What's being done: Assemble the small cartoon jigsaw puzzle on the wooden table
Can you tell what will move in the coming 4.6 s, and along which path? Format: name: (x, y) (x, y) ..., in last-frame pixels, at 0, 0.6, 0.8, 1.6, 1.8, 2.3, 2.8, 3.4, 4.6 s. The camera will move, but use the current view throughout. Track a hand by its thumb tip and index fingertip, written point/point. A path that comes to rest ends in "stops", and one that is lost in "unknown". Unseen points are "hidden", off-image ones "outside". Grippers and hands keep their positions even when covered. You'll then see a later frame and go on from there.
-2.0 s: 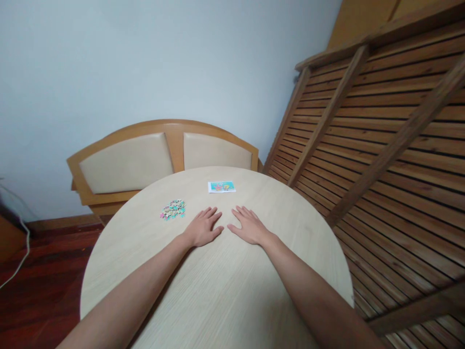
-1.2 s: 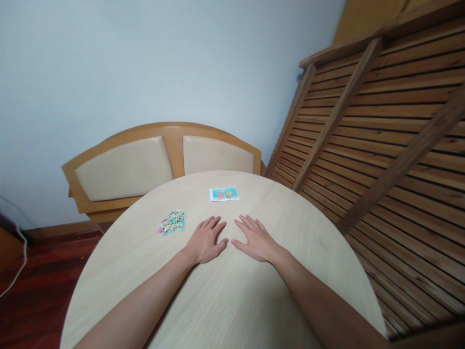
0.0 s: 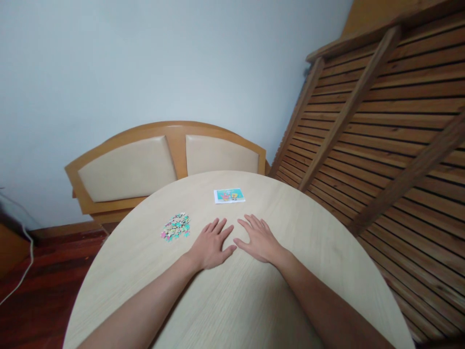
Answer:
pile of small jigsaw puzzle pieces: (177, 227) (177, 227) (177, 227) (200, 229) (221, 233) (218, 233) (232, 237) stops
left hand: (234, 247)/(232, 227) (229, 237)/(229, 221) (223, 234)/(223, 219) (214, 225)/(213, 217) (230, 235)/(233, 226) (205, 221)/(197, 214) (236, 244)/(238, 227) (233, 243)/(232, 219) (231, 235)/(234, 232)
right hand: (234, 241)/(238, 220) (236, 237)/(237, 217) (236, 237)/(237, 218) (238, 237)/(238, 219) (238, 236)/(238, 219) (239, 235)/(238, 219) (243, 232)/(236, 219) (238, 244)/(229, 222) (245, 233)/(242, 229)

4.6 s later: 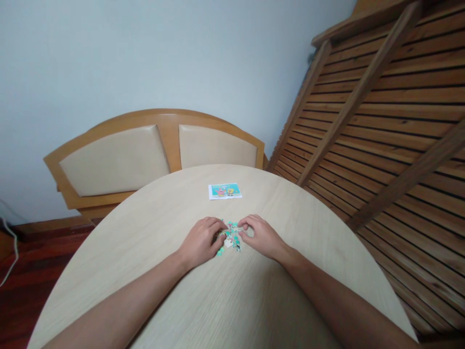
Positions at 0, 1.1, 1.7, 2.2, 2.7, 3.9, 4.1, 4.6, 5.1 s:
left hand: (226, 235)/(229, 231) (218, 221)/(220, 222) (216, 220)/(219, 221) (222, 231)/(227, 231) (217, 222)/(220, 223) (216, 227)/(219, 227) (217, 228)/(218, 228) (212, 223)/(214, 226) (212, 225)/(213, 225)
right hand: (242, 232)/(238, 228) (238, 231)/(232, 225) (237, 230)/(231, 227) (237, 230)/(233, 229) (241, 227)/(235, 228) (240, 222)/(238, 222) (240, 223)/(238, 222) (242, 220)/(242, 224) (244, 218)/(244, 221)

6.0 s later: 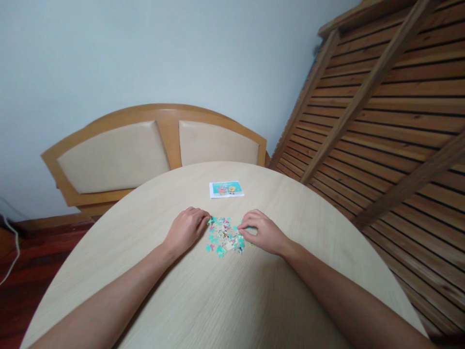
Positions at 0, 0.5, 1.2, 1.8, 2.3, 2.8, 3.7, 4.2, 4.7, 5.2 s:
left hand: (209, 218)/(210, 220) (207, 226)/(208, 230) (219, 232)/(223, 233) (211, 222)/(214, 222) (222, 232)/(229, 230) (219, 233)/(232, 230) (218, 237)/(230, 235) (213, 234)/(226, 231) (215, 233)/(225, 234) (207, 223)/(213, 221)
right hand: (239, 231)/(237, 232) (240, 229)/(237, 231) (240, 225)/(237, 226) (235, 235)/(229, 228) (235, 232)/(233, 234) (242, 220)/(241, 224) (235, 230)/(231, 227) (235, 227)/(230, 225) (254, 234)/(252, 228) (251, 234)/(248, 232)

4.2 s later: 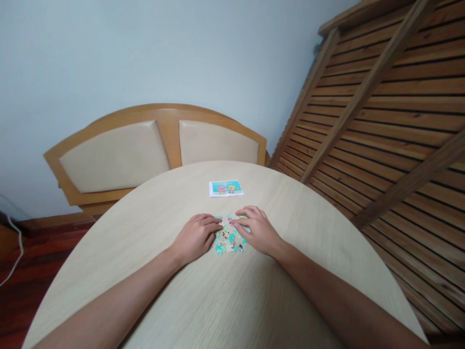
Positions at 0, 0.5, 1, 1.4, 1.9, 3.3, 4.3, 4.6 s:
left hand: (212, 232)/(225, 229) (214, 232)/(225, 232) (206, 221)/(212, 219) (220, 235)/(224, 229) (220, 229)/(223, 231) (211, 226)/(215, 223) (222, 244)/(225, 241) (223, 244)/(224, 242)
right hand: (234, 225)/(229, 224) (253, 232)/(251, 227) (250, 232)/(247, 230) (251, 230)/(250, 233) (256, 223)/(258, 228) (260, 231)/(258, 236) (246, 240)/(243, 240) (246, 244)/(242, 244)

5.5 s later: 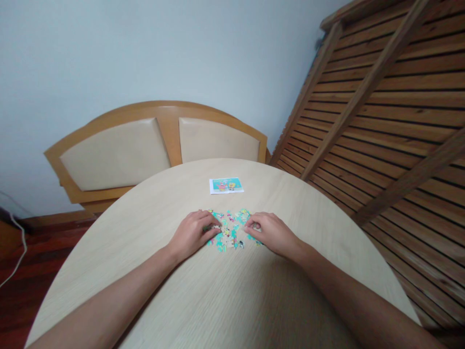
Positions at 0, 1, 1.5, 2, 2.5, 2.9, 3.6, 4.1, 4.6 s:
left hand: (221, 229)/(220, 229) (218, 224)/(220, 223) (217, 225)/(219, 225) (222, 231)/(225, 231) (222, 226)/(223, 229) (220, 225)/(220, 227) (226, 242)/(229, 234) (226, 241)/(231, 233) (226, 241)/(226, 241)
right hand: (245, 228)/(246, 231) (248, 229)/(248, 233) (237, 238)/(234, 233) (242, 236)/(241, 238) (236, 237)/(231, 229) (235, 236)/(232, 235) (234, 237)/(234, 231) (230, 245)/(231, 240) (235, 230)/(233, 231)

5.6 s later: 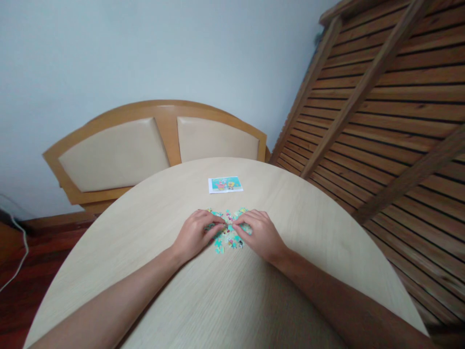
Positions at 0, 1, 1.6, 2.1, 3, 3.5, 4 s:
pile of small jigsaw puzzle pieces: (229, 232) (224, 230) (223, 235) (223, 239) stops
left hand: (224, 226)/(225, 225) (200, 208)/(200, 209) (215, 222)/(216, 209) (215, 221)/(215, 207) (214, 225)/(214, 207) (215, 227)/(215, 208) (218, 232)/(219, 210)
right hand: (234, 225)/(235, 227) (237, 234)/(235, 213) (227, 285)/(217, 236) (214, 331)/(198, 270) (222, 285)/(215, 242) (227, 262)/(226, 229) (225, 259)/(225, 226)

